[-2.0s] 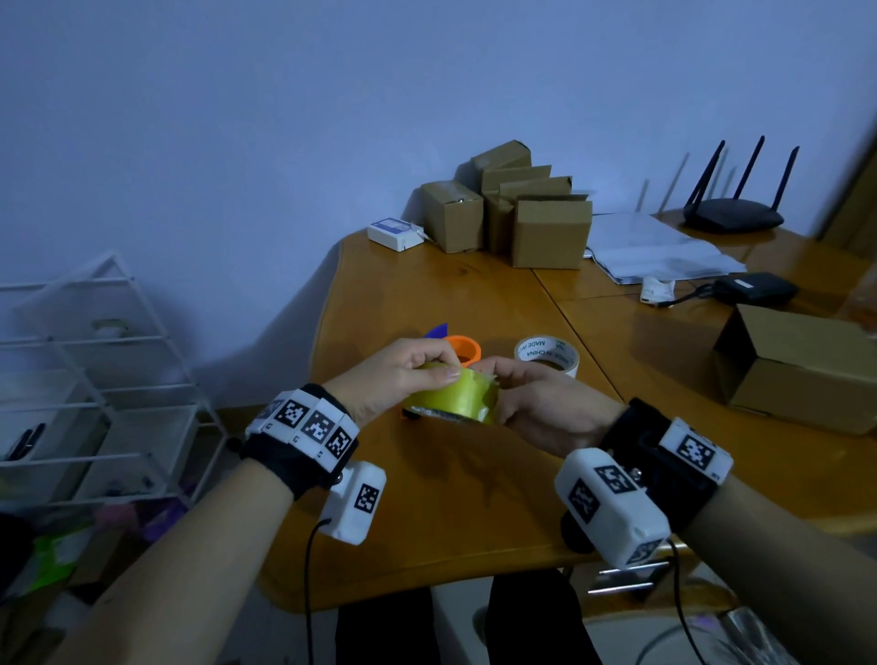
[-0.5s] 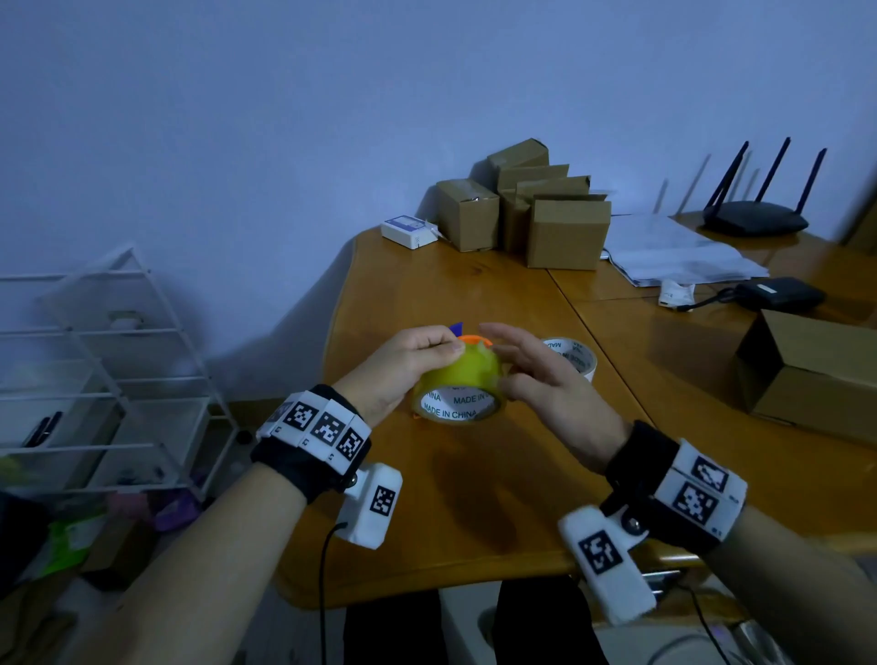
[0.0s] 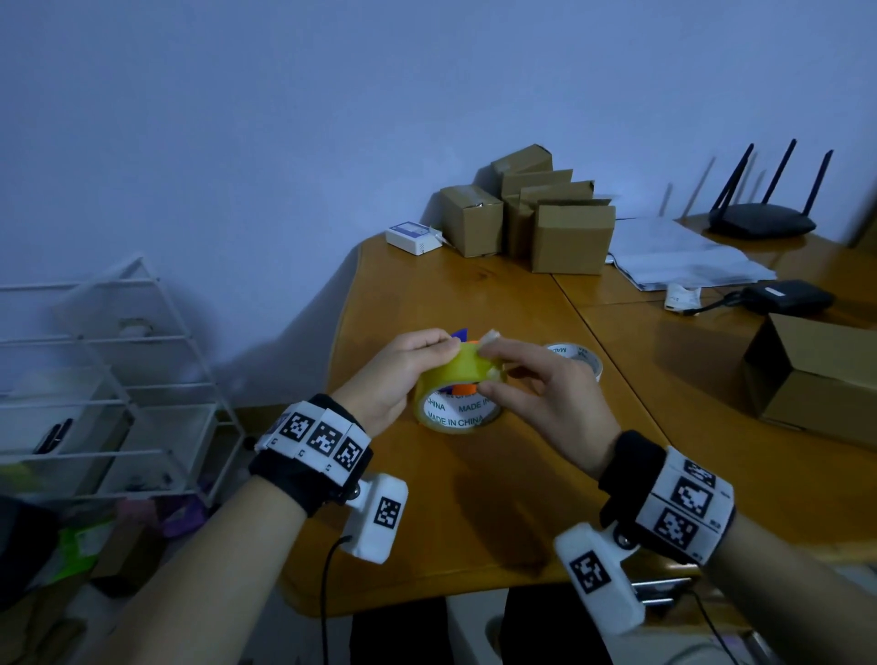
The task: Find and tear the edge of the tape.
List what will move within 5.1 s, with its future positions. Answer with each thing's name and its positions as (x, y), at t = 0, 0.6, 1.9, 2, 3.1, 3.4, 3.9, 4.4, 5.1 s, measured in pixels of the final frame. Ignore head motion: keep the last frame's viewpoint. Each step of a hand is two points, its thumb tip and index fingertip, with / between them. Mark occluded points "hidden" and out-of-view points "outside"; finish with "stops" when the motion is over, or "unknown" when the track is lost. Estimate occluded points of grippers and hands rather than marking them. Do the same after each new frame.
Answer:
left hand: (461, 342)/(470, 360) (458, 340)/(470, 356) (461, 348)/(469, 365) (460, 347)/(471, 363) (456, 355)/(462, 371) (454, 349)/(464, 366) (456, 345)/(468, 363) (458, 350)/(471, 365) (445, 328)/(469, 343)
right hand: (482, 387)/(477, 351) (486, 374)/(482, 357) (483, 387)/(488, 375) (482, 384)/(482, 357) (474, 393)/(477, 390) (476, 386)/(480, 370) (478, 381)/(471, 363) (479, 383)/(474, 373) (484, 373)/(472, 358)

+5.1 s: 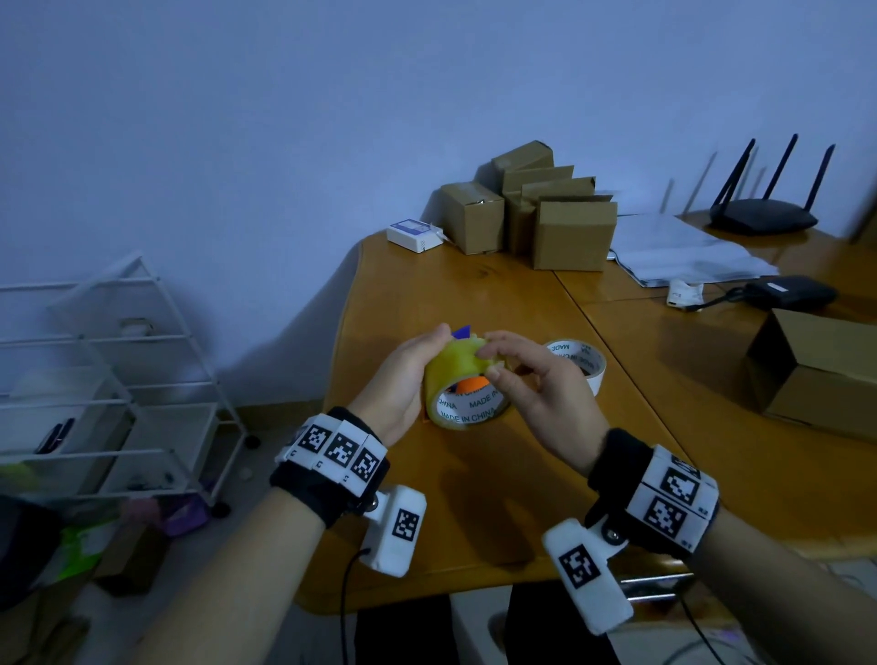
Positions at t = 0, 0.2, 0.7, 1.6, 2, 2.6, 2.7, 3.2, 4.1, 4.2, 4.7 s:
left hand: (449, 325)/(472, 340) (455, 335)/(479, 347) (457, 334)/(480, 347) (459, 333)/(479, 349) (456, 331)/(479, 346) (462, 338)/(483, 359) (463, 338)/(483, 359) (462, 341)/(481, 363) (461, 344)/(479, 364) (457, 344)/(475, 364) (466, 337)/(486, 356)
right hand: (488, 370)/(476, 355) (490, 366)/(474, 354) (493, 364)/(483, 354) (491, 362)/(488, 361) (491, 360)/(473, 350) (495, 368)/(478, 366) (495, 368)/(479, 367) (489, 373)/(481, 383) (493, 364)/(498, 367) (507, 350)/(508, 350) (467, 342)/(507, 348)

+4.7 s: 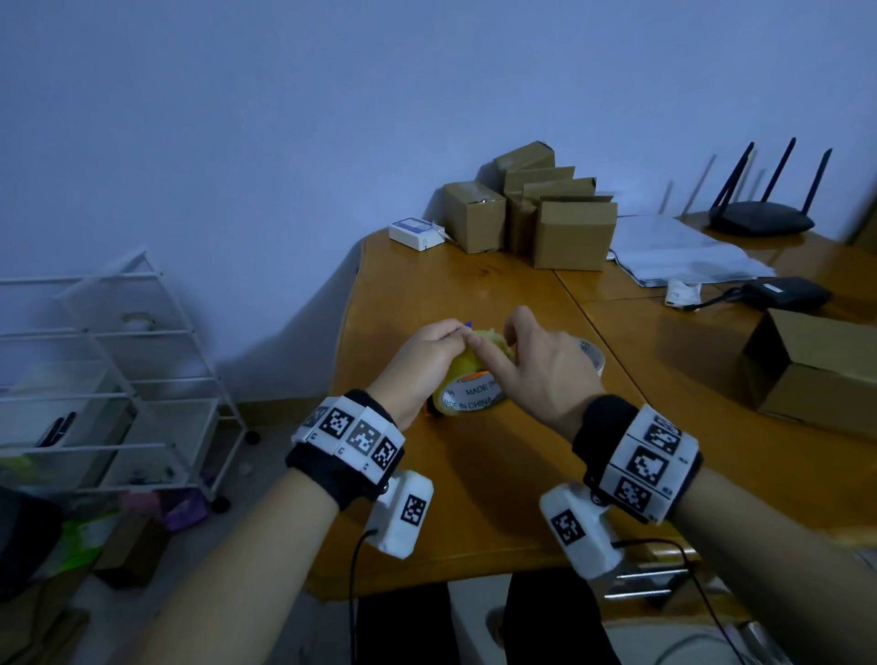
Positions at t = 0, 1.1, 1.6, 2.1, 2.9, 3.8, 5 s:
yellowish clear tape roll: (469, 376) (482, 380) (476, 372) (480, 366) (463, 368) (474, 350) (471, 363)
left hand: (470, 332)/(490, 350) (471, 339)/(485, 359) (467, 330)/(476, 352) (466, 323)/(474, 344) (451, 322)/(462, 338) (466, 312)/(472, 332) (494, 311)/(479, 342)
right hand: (471, 336)/(509, 343) (530, 331)/(521, 349) (523, 342)/(507, 343) (522, 327)/(510, 332) (509, 349)/(503, 342) (518, 326)/(545, 345) (510, 334)/(524, 356)

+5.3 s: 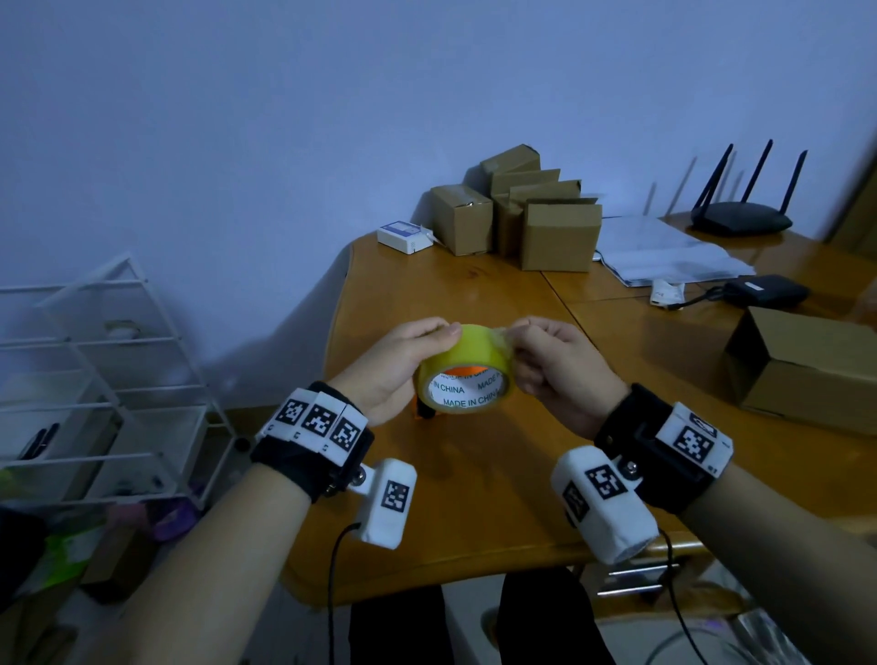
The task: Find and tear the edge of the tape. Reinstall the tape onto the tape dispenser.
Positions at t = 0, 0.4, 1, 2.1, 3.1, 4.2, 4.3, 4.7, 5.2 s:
yellowish clear tape roll: (465, 369) (470, 361) (452, 361) (462, 356) (473, 389) (481, 406) (479, 404) (511, 377) (516, 370)
left hand: (463, 331)/(470, 345) (460, 323)/(472, 339) (449, 324)/(449, 341) (442, 319)/(458, 332) (481, 352)/(488, 334) (495, 339)/(495, 332) (498, 353)/(498, 333) (513, 396)/(513, 364) (504, 401)/(515, 350)
right hand: (503, 338)/(521, 352) (521, 317)/(513, 328) (500, 308)/(497, 333) (519, 316)/(511, 308) (511, 305)/(496, 311) (498, 294)/(495, 304) (506, 290)/(497, 296) (534, 275)/(529, 270) (546, 263)/(550, 259)

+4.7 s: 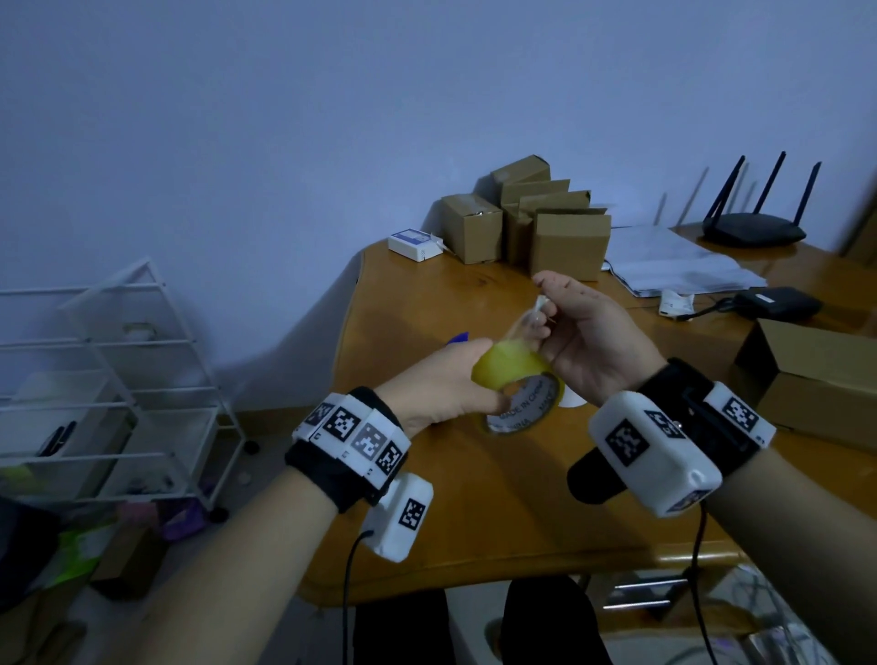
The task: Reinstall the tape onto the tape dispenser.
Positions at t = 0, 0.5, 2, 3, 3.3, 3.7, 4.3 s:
yellowish clear tape roll: (517, 385) (522, 378) (475, 396) (454, 368) (449, 361) (458, 349) (495, 323)
orange and blue tape dispenser: (459, 340) (459, 340) (459, 340) (455, 374) (472, 399) (470, 391) (470, 391)
left hand: (519, 404)/(519, 372) (509, 408)/(521, 359) (500, 307)/(500, 330) (459, 266)/(471, 282) (454, 259)/(469, 274) (466, 249)/(474, 256) (427, 282)/(427, 267)
right hand: (540, 285)/(535, 280) (553, 274)/(556, 270) (474, 275)/(476, 287) (486, 380)/(494, 380) (486, 365)/(479, 368) (467, 340)/(475, 295) (508, 314)/(514, 277)

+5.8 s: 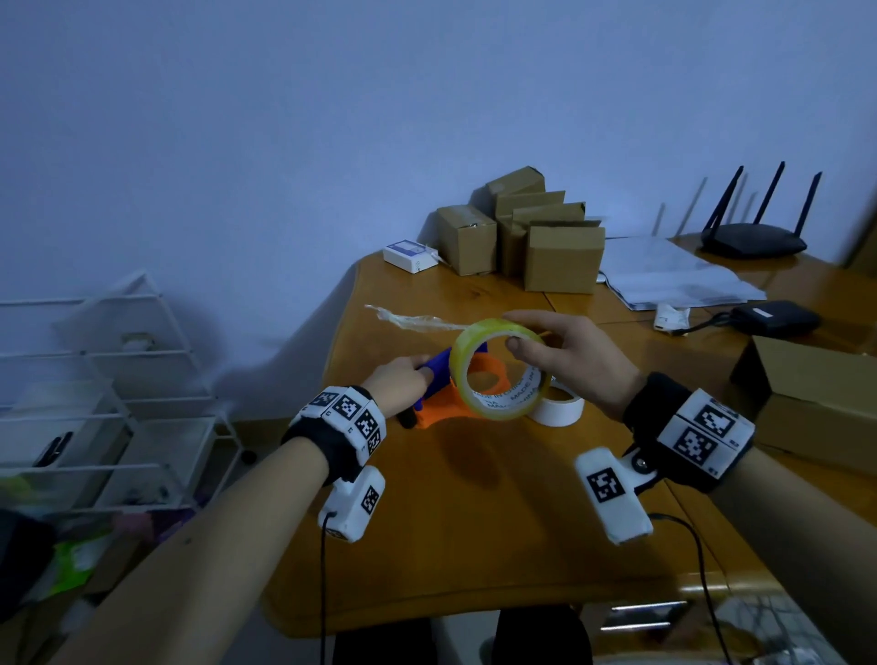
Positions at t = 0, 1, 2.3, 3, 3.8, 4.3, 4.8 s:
yellowish clear tape roll: (500, 369) (514, 374) (513, 390) (513, 388) (513, 377) (503, 376) (500, 371)
orange and blue tape dispenser: (452, 389) (439, 371) (453, 393) (459, 386) (462, 372) (461, 368) (460, 360)
left hand: (430, 369)/(441, 362) (451, 382)/(455, 355) (447, 392)/(452, 356) (461, 375)/(473, 326) (448, 378)/(457, 346) (471, 339)/(478, 329) (446, 326)/(446, 329)
right hand: (506, 339)/(501, 315) (519, 336)/(506, 324) (496, 350)/(484, 340) (504, 337)/(494, 347) (501, 323)/(496, 336) (502, 324)/(503, 346) (507, 312)/(504, 337)

